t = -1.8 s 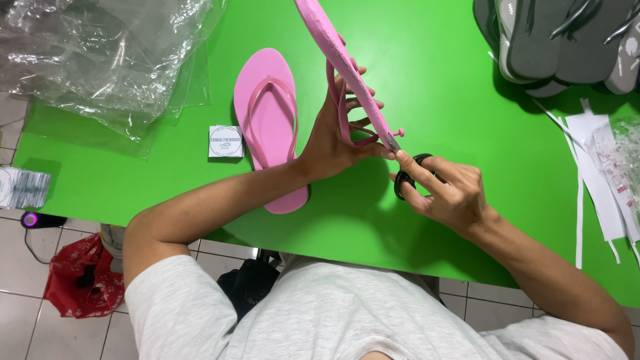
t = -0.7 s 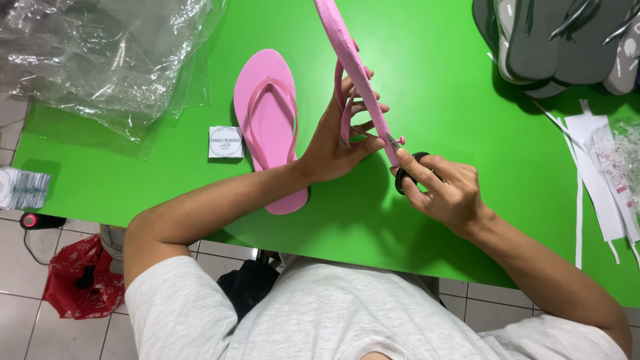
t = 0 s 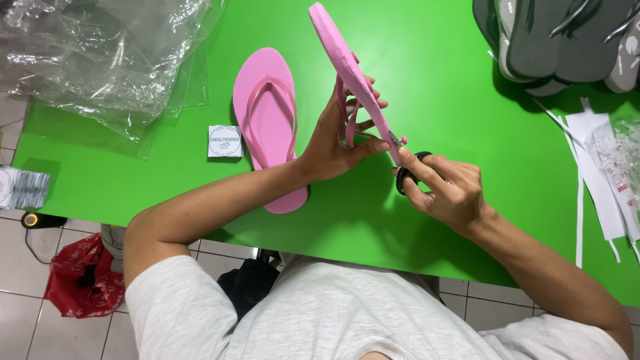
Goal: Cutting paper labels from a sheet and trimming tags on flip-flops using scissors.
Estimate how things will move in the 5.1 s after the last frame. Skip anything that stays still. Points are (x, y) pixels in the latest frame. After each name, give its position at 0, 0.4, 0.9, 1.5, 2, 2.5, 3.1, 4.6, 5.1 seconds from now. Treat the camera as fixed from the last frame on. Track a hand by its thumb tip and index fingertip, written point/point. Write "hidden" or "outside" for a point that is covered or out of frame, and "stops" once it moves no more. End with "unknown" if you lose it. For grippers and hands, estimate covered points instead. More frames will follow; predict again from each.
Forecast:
pink flip-flop: (357, 82) (361, 83) (377, 81) (398, 142) (367, 59) (337, 62) (327, 63) (319, 62) (319, 62)
black-handled scissors: (407, 162) (407, 163) (409, 163) (525, 103) (445, 145) (423, 158) (416, 162) stops
left hand: (393, 147)/(373, 81) (393, 146)/(373, 78) (400, 146)/(382, 65) (345, 90)/(404, 149) (394, 151)/(381, 100) (373, 129)/(375, 112) (370, 128)/(374, 112) (378, 134)/(380, 117) (378, 139)/(377, 121)
right hand: (408, 165)/(399, 151) (406, 166)/(397, 150) (405, 167)/(405, 147) (493, 117)/(522, 94) (418, 147)/(447, 130) (411, 165)/(427, 144) (408, 167)/(412, 148) (414, 164)/(410, 150) (416, 162)/(411, 148)

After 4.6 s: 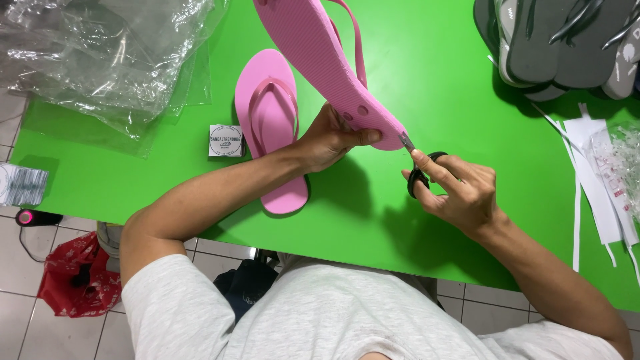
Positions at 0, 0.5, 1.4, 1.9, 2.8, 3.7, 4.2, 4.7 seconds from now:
pink flip-flop: (322, 64) (322, 64) (331, 65) (336, 69) (346, 73) (352, 77) (353, 79) (357, 82)
left hand: (379, 136)/(382, 119) (379, 141)/(379, 123) (382, 145)/(383, 128) (382, 147)/(385, 131) (384, 152)/(387, 135) (385, 158)/(388, 140) stops

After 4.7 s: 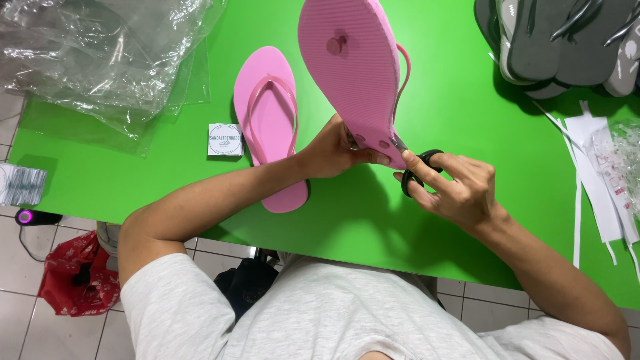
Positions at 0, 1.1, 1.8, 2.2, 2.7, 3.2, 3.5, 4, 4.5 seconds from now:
pink flip-flop: (358, 80) (369, 76) (403, 80) (409, 88) (411, 86) (362, 66) (354, 67) (340, 66) (333, 65)
black-handled scissors: (412, 162) (413, 163) (427, 158) (430, 156) (431, 153) (408, 164) (403, 175) (409, 166) (405, 172)
left hand: (388, 160)/(392, 140) (393, 162)/(400, 143) (393, 149)/(403, 142) (390, 154)/(396, 153) (388, 147)/(395, 147) (342, 93)/(379, 105) (370, 111)/(368, 75) (373, 120)/(329, 50) (379, 134)/(318, 48)
right hand: (409, 169)/(404, 154) (413, 167)/(408, 151) (424, 163)/(421, 146) (432, 155)/(417, 149) (429, 155)/(423, 144) (411, 172)/(401, 158) (402, 180)/(392, 168) (408, 168)/(404, 155) (402, 172)/(398, 161)

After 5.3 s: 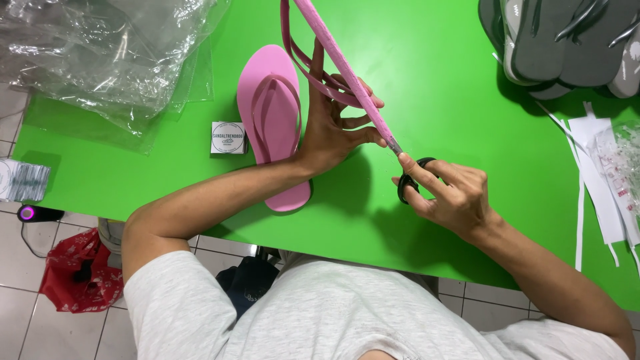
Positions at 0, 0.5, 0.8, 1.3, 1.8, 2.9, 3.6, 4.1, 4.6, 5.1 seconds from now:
pink flip-flop: (343, 66) (344, 66) (347, 67) (348, 66) (350, 66) (360, 69) stops
left hand: (387, 137)/(318, 44) (389, 141)/(320, 47) (391, 145)/(323, 46) (392, 148)/(327, 47) (393, 149)/(327, 49) (394, 153)/(337, 49) (396, 152)/(339, 50) (392, 137)/(336, 50) (392, 133)/(334, 50) (393, 138)/(340, 53)

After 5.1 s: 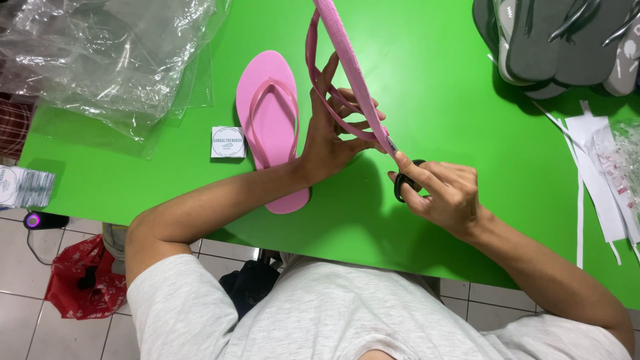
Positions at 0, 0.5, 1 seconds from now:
pink flip-flop: (353, 72) (366, 73) (385, 85)
left hand: (388, 140)/(334, 58) (391, 145)/(342, 60) (391, 161)/(373, 70)
right hand: (397, 170)/(399, 155) (400, 168)/(400, 154) (397, 179)/(414, 154)

